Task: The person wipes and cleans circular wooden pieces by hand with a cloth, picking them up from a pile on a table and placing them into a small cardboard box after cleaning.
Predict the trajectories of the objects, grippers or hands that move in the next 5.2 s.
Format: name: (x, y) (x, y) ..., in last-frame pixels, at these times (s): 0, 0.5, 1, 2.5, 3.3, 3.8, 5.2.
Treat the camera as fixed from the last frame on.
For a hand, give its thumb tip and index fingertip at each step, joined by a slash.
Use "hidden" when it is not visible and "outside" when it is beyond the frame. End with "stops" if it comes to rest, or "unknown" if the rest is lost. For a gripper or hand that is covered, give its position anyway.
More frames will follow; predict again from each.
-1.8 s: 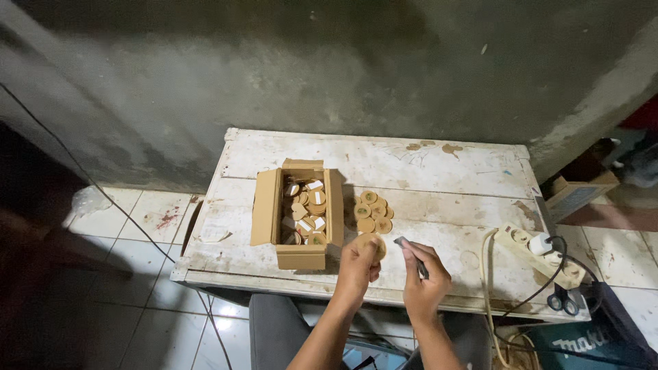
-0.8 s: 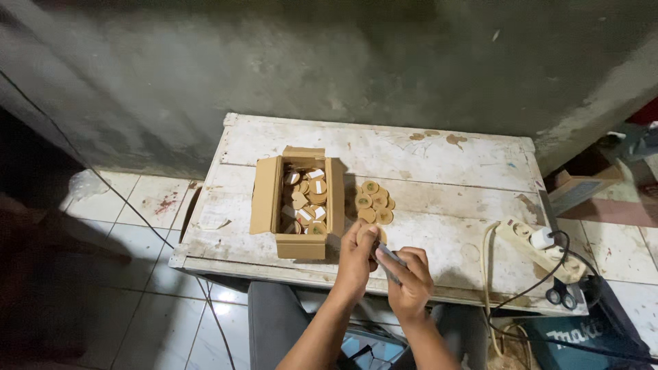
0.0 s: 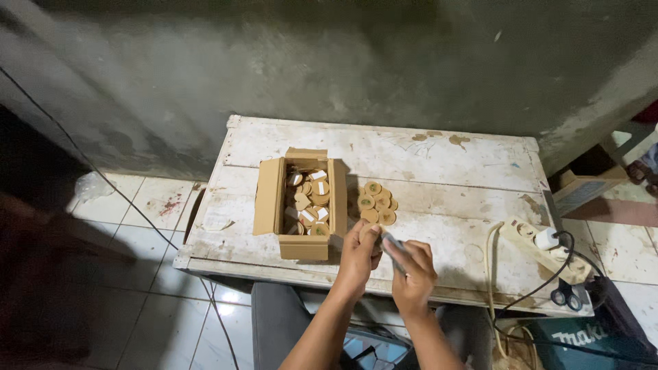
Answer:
folded grey abrasive cloth: (395, 250) (386, 258) (399, 249) (408, 254) (397, 258) (391, 265) (391, 263)
right hand: (394, 252)/(386, 242) (388, 259)/(377, 249) (392, 248)/(389, 239) (400, 250)/(396, 242) (395, 260)/(388, 251) (385, 266)/(379, 257) (386, 262)/(378, 254)

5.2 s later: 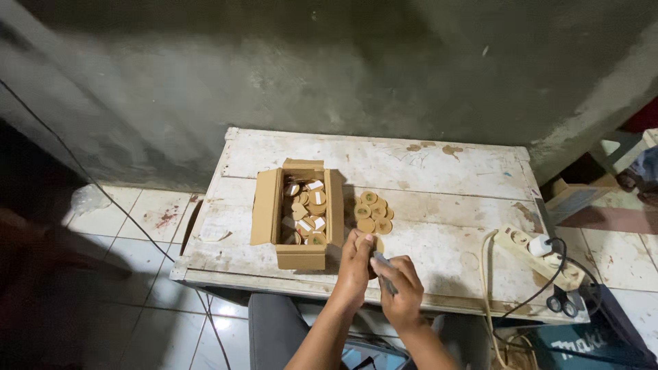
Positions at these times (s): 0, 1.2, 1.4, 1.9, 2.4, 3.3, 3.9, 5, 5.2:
folded grey abrasive cloth: (386, 269) (392, 258) (390, 262) (384, 270) (390, 265) (399, 257) (400, 267) (396, 260) (395, 261)
left hand: (368, 234)/(366, 249) (368, 233)/(362, 253) (367, 236)/(363, 254) (369, 237)/(357, 258) (371, 237)/(364, 256) (378, 239)/(370, 258) (377, 237)/(377, 260) (377, 238)/(369, 256) (376, 240)/(367, 259)
right hand: (380, 269)/(372, 261) (383, 260)/(375, 251) (385, 268)/(376, 256) (379, 275)/(370, 266) (386, 268)/(376, 260) (395, 259)/(387, 249) (392, 270)/(384, 261) (391, 261)/(383, 252) (388, 267)/(379, 258)

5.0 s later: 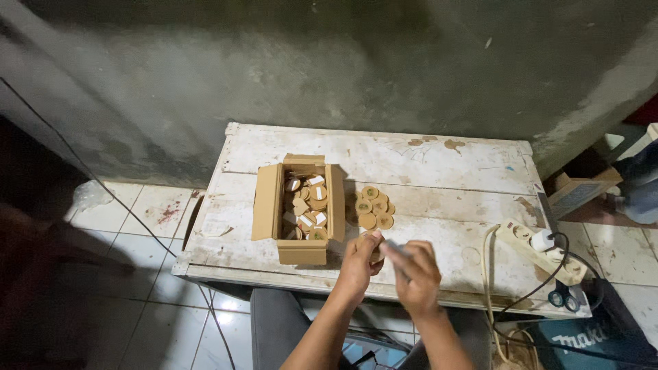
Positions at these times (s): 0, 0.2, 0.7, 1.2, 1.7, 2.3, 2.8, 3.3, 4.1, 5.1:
folded grey abrasive cloth: (398, 256) (396, 257) (393, 267) (400, 256) (401, 255) (400, 246) (389, 259) (399, 225) (394, 243) (395, 245)
round wooden disc: (373, 248) (372, 248) (377, 245) (376, 249) (375, 251) (380, 254) (372, 266) (382, 222) (385, 217) (385, 217)
left hand: (379, 234)/(371, 252) (378, 236)/(369, 255) (379, 234)/(370, 255) (381, 237)/(370, 255) (379, 237)/(381, 242) (383, 241)/(385, 256) (376, 263)/(378, 275) (359, 262)/(359, 271) (310, 223)/(311, 213) (311, 218)/(306, 214)
right hand: (393, 257)/(385, 247) (390, 263)/(381, 254) (387, 270)/(376, 262) (394, 259)/(386, 250) (393, 259)/(389, 251) (399, 245)/(387, 238) (374, 260)/(374, 254) (390, 229)/(395, 222) (391, 246)/(389, 242) (392, 247)/(388, 244)

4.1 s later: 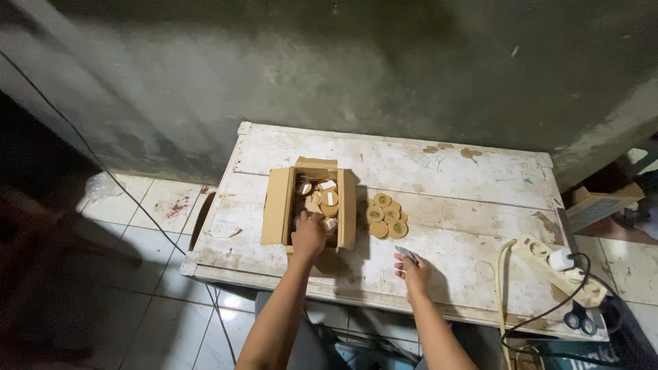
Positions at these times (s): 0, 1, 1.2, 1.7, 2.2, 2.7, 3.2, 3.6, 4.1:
folded grey abrasive cloth: (406, 254) (406, 256) (409, 254) (400, 243) (407, 243) (401, 257) (404, 262) (413, 254) (402, 266)
round wooden disc: hidden (323, 223) (326, 222) (368, 241) (377, 249) (379, 239) (387, 244) stops
left hand: (321, 229)/(323, 219) (322, 224)/(318, 220) (324, 218)/(321, 213) (370, 237)/(368, 230) (381, 236)/(383, 242) (382, 230)/(387, 237) (396, 236)/(392, 250) (393, 234)/(388, 248) (389, 239)/(384, 245)
right hand: (403, 256)/(401, 252) (404, 258)/(400, 255) (405, 255)/(401, 252) (403, 243)/(397, 234) (403, 248)/(405, 233) (396, 242)/(395, 251) (401, 250)/(406, 271) (426, 248)/(433, 247) (406, 265)/(412, 265)

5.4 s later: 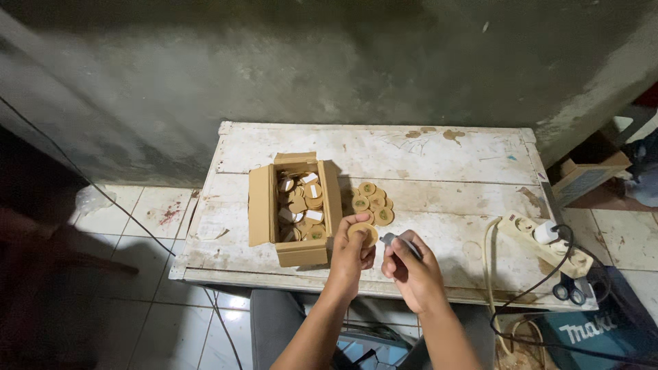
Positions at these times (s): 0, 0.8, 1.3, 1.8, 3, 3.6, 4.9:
folded grey abrasive cloth: (399, 245) (387, 256) (390, 253) (399, 251) (398, 253) (392, 259) (392, 256)
right hand: (395, 241)/(397, 252) (381, 255)/(372, 247) (381, 251)/(376, 241) (393, 247)/(385, 239) (390, 248)/(387, 241) (386, 258)/(378, 252) (391, 260)/(378, 253)

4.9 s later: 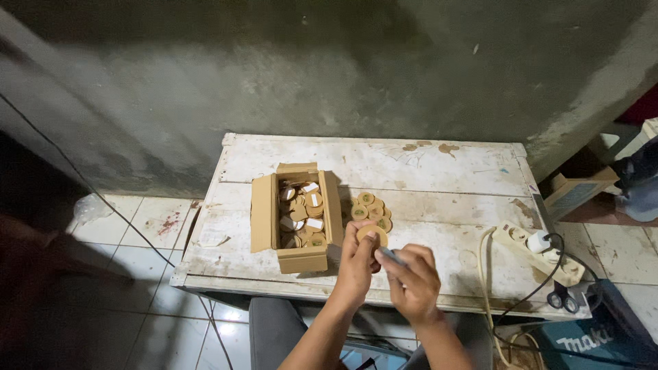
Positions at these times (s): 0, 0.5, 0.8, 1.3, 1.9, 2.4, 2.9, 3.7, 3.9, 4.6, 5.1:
folded grey abrasive cloth: (392, 258) (402, 243) (393, 253) (393, 259) (396, 257) (404, 246) (403, 254) (390, 262) (392, 259) (390, 265) (393, 259)
left hand: (372, 232)/(372, 231) (372, 234)/(374, 234) (369, 226)/(383, 227) (371, 228)/(388, 227) (373, 230)/(389, 230) (376, 231)/(391, 233) (377, 230)/(390, 235) (368, 228)/(383, 236) (370, 231)/(385, 234) (375, 231)/(378, 232) (372, 230)/(371, 238)
right hand: (391, 262)/(379, 255) (399, 245)/(387, 237) (387, 257)/(378, 249) (388, 259)/(376, 254) (390, 260)/(381, 253) (400, 249)/(391, 242) (396, 255)/(389, 249) (384, 262)/(378, 253) (387, 260)/(380, 250) (383, 268)/(376, 258) (388, 262)/(380, 251)

